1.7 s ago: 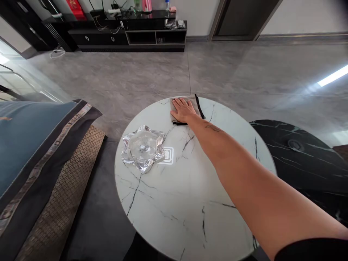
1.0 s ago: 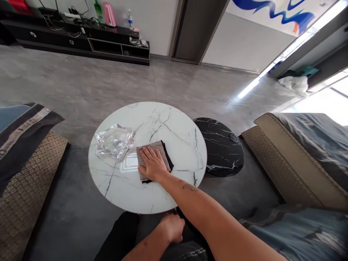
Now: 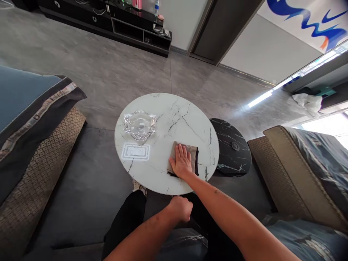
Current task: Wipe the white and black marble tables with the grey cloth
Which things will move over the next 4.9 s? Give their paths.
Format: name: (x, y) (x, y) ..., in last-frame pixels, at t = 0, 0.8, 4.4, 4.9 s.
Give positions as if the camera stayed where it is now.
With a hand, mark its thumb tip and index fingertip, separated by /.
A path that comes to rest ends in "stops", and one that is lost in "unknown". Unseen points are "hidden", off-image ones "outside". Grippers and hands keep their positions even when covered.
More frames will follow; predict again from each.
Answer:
grey cloth with black trim: (183, 160) (200, 169) (154, 150) (182, 143)
right hand: (173, 156)/(178, 146) (196, 164)/(196, 153) (142, 150)/(143, 137) (174, 140)/(176, 130)

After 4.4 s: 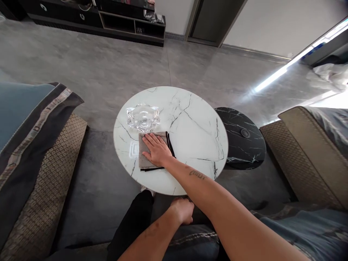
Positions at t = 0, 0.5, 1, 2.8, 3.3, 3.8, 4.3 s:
grey cloth with black trim: (156, 151) (186, 139) (212, 138) (136, 156) (132, 161) (160, 176) (205, 176)
right hand: (143, 152)/(143, 138) (177, 138)/(178, 126) (205, 133)/(208, 124) (122, 159)/(126, 143) (120, 174)/(117, 155) (158, 199)/(147, 180) (201, 190)/(194, 171)

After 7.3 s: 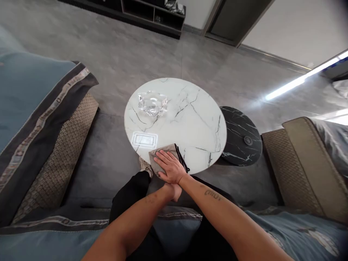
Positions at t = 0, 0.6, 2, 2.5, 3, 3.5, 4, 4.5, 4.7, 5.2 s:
grey cloth with black trim: (167, 161) (206, 157) (222, 124) (193, 88) (195, 100) (206, 150) (169, 159) (171, 158) (171, 157) (182, 147)
left hand: (179, 201)/(178, 196) (142, 217)/(149, 208) unknown
right hand: (159, 173)/(153, 158) (199, 158)/(198, 146) (217, 121)/(220, 113) (184, 82)/(186, 80) (188, 96)/(191, 90) (201, 143)/(206, 135) (158, 163)/(159, 148) (228, 209)/(222, 196) (223, 206)/(219, 198) (225, 202)/(222, 197)

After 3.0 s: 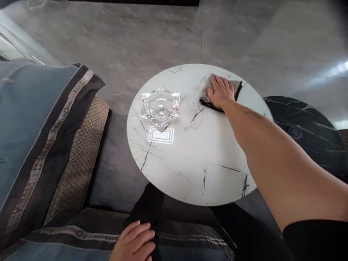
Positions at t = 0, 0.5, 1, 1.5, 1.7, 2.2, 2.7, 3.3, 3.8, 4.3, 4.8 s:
grey cloth with black trim: (220, 93) (238, 169) (181, 184) (184, 184) (184, 179) (199, 165) (141, 165) (172, 169) (221, 177) (218, 180) (147, 164)
left hand: (146, 253)/(154, 251) outside/(153, 259) (148, 260)/(152, 256) (180, 196)/(177, 175) (203, 185)/(187, 163) (222, 171)/(210, 149) (158, 164)/(145, 147) (191, 168)/(175, 151) (243, 178)/(233, 162) (236, 184)/(228, 163) (162, 161)/(152, 145)
right hand: (208, 88)/(214, 79) (229, 160)/(238, 147) (166, 190)/(168, 168) outside/(265, 247) outside/(259, 245) (270, 256)/(263, 243) (267, 255)/(262, 246) (266, 254)/(262, 247) (271, 257)/(266, 249) stops

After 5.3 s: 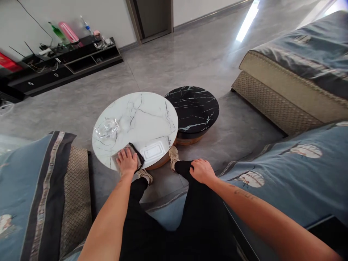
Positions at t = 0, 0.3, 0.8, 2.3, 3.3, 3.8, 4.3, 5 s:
grey cloth with black trim: (128, 159) (158, 149) (165, 144) (129, 141) (151, 138) (111, 160) (147, 146) (161, 143)
left hand: (135, 154)/(127, 149) (170, 147)/(162, 138) (176, 144)/(171, 134) (135, 134)/(127, 133) (158, 135)/(151, 128) (117, 154)/(109, 151) (155, 141)/(146, 135) (172, 142)/(165, 133)
right hand: (191, 167)/(193, 168) (192, 168)/(194, 169) (197, 168)/(197, 167) (194, 168)/(194, 168) (200, 167)/(200, 166) (196, 167)/(197, 167) (196, 167)/(197, 168) (200, 166)/(199, 165)

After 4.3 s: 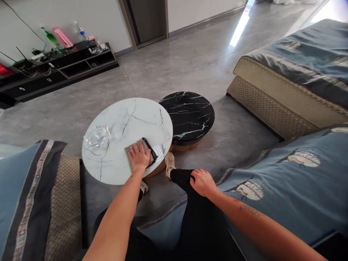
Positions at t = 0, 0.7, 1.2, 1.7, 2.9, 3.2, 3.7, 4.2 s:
grey cloth with black trim: (140, 155) (155, 152) (108, 176) (134, 167) (116, 171) (101, 164) (92, 153) (96, 164)
left hand: (149, 149)/(140, 143) (166, 151)/(159, 140) (115, 171)/(107, 165) (143, 163)/(134, 155) (123, 166)/(115, 160) (105, 155)/(96, 155) (94, 148)/(85, 148) (97, 159)/(88, 160)

